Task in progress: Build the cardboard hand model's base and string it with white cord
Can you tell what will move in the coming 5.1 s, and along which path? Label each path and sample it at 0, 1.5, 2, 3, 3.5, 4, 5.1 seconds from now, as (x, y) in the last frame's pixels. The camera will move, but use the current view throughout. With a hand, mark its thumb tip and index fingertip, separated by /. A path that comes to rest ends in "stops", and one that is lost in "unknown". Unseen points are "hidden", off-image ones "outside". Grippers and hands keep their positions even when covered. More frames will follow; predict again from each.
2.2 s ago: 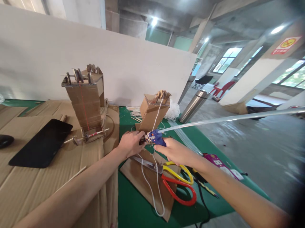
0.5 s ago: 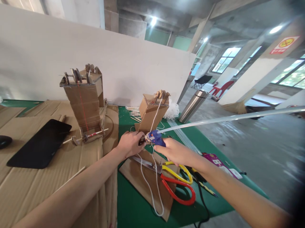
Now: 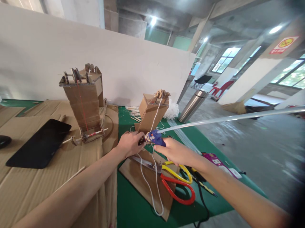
blue hot glue gun: (155, 138) (158, 136) (159, 138) (200, 127) (198, 132) hidden (201, 134)
white cord: (156, 168) (156, 167) (156, 167) (156, 168) (156, 167) (157, 168) (160, 174)
left hand: (144, 143)/(143, 138) (143, 143)/(142, 135) (141, 141)/(142, 135) (143, 137)/(143, 136) (143, 134)/(144, 137) (142, 134)/(142, 137) (145, 159)/(141, 149)
right hand: (156, 147)/(162, 152) (158, 145)/(164, 150) (158, 147)/(164, 151) (195, 126)/(196, 128) (196, 129)/(199, 137) unknown

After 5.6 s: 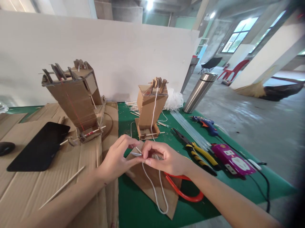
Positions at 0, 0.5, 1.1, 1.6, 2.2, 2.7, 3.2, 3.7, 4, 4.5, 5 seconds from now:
left hand: (144, 158)/(139, 145) (144, 157)/(138, 146) (145, 157)/(141, 146) (142, 153)/(145, 150) (144, 156)/(149, 152) (142, 154)/(147, 151) (142, 155)/(148, 149) (140, 153)/(145, 148) (140, 156)/(147, 149) (140, 154)/(146, 147) (140, 159)/(150, 148)
right hand: (147, 162)/(146, 161) (146, 161)/(148, 157) (145, 155)/(146, 158) (148, 147)/(145, 148) (150, 150)/(149, 153) (149, 148)/(147, 150) (149, 148)/(148, 151) (149, 146)/(148, 149) (150, 147)/(148, 151) (151, 145)/(151, 148) (151, 146)/(150, 151)

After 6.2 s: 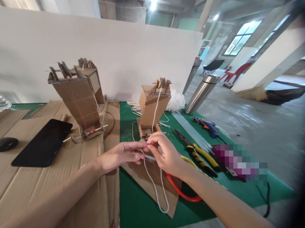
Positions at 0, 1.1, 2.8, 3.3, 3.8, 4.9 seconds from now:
white cord: (161, 174) (161, 174) (160, 173) (159, 172) (160, 170) (160, 168)
left hand: (142, 157)/(152, 147) (141, 155)/(150, 145) (139, 142)/(138, 156) (134, 138)/(138, 157) (134, 138)/(137, 148) (135, 138)/(136, 142)
right hand: (151, 146)/(149, 147) (153, 143)/(153, 146) (163, 144)/(161, 153) unknown

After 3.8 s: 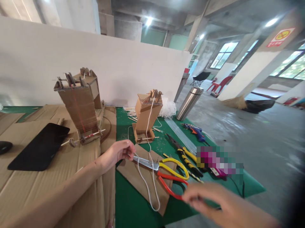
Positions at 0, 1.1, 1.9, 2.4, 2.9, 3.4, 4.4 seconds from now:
left hand: (131, 141)/(133, 151) (132, 142)/(132, 145) (131, 143)/(131, 145) (138, 164)/(141, 162) (137, 162)/(137, 163) (130, 160)/(137, 159) (127, 156)/(133, 156)

